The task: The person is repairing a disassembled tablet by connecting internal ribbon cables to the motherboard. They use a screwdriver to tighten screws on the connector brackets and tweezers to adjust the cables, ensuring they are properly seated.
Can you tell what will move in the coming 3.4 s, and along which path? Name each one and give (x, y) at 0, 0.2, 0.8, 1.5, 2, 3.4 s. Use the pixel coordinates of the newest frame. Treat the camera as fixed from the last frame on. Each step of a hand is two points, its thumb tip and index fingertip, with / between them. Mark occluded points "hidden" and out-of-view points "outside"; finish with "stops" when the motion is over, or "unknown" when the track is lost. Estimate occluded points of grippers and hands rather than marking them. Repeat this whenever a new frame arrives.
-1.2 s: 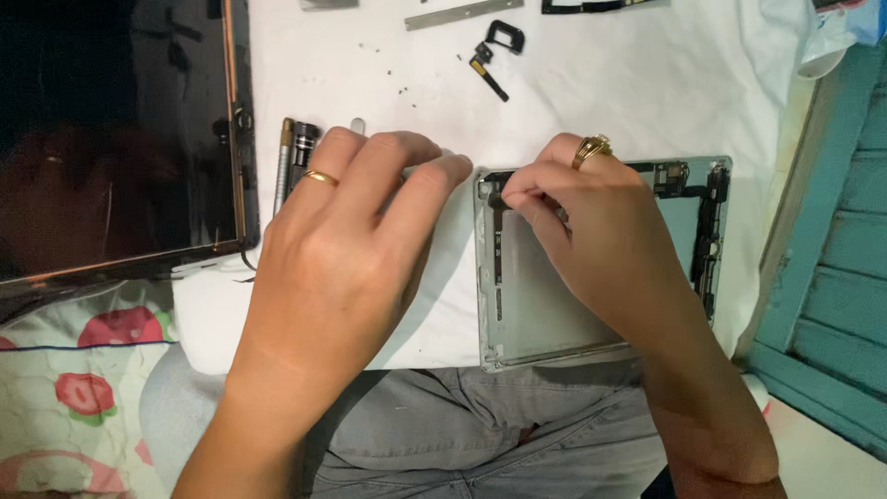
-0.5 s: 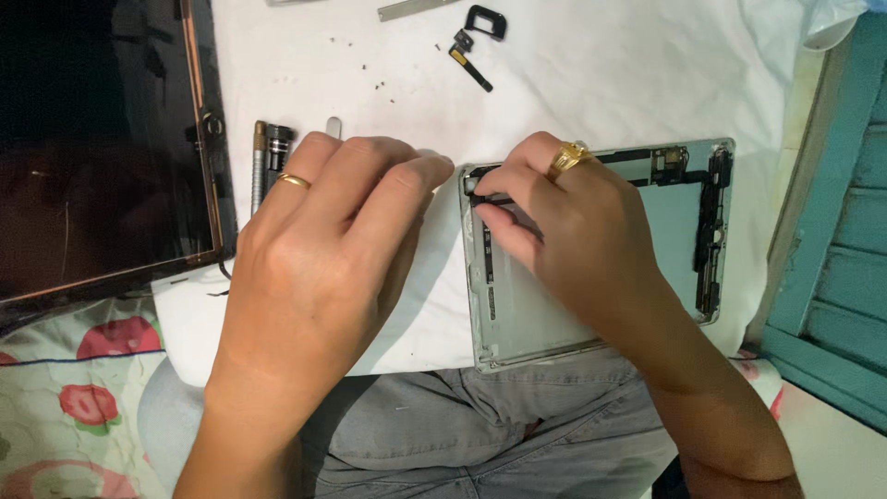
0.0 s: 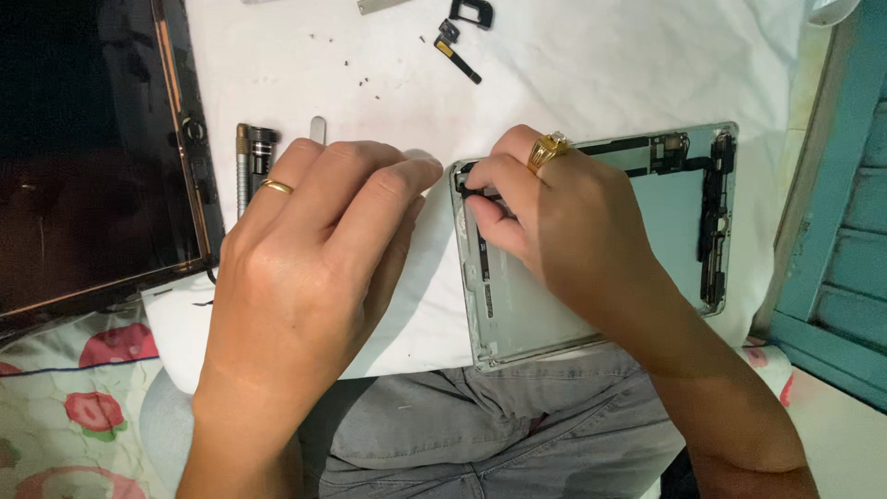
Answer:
left hand: (403, 182)/(424, 168) (405, 181)/(428, 168) (409, 193)/(436, 173) (423, 213)/(460, 167) (418, 218)/(458, 168) (376, 157)/(404, 156)
right hand: (475, 187)/(485, 185) (473, 179)/(482, 178) (480, 179)/(471, 171) (491, 208)/(497, 176) (485, 202)/(486, 173) (512, 177)/(482, 179)

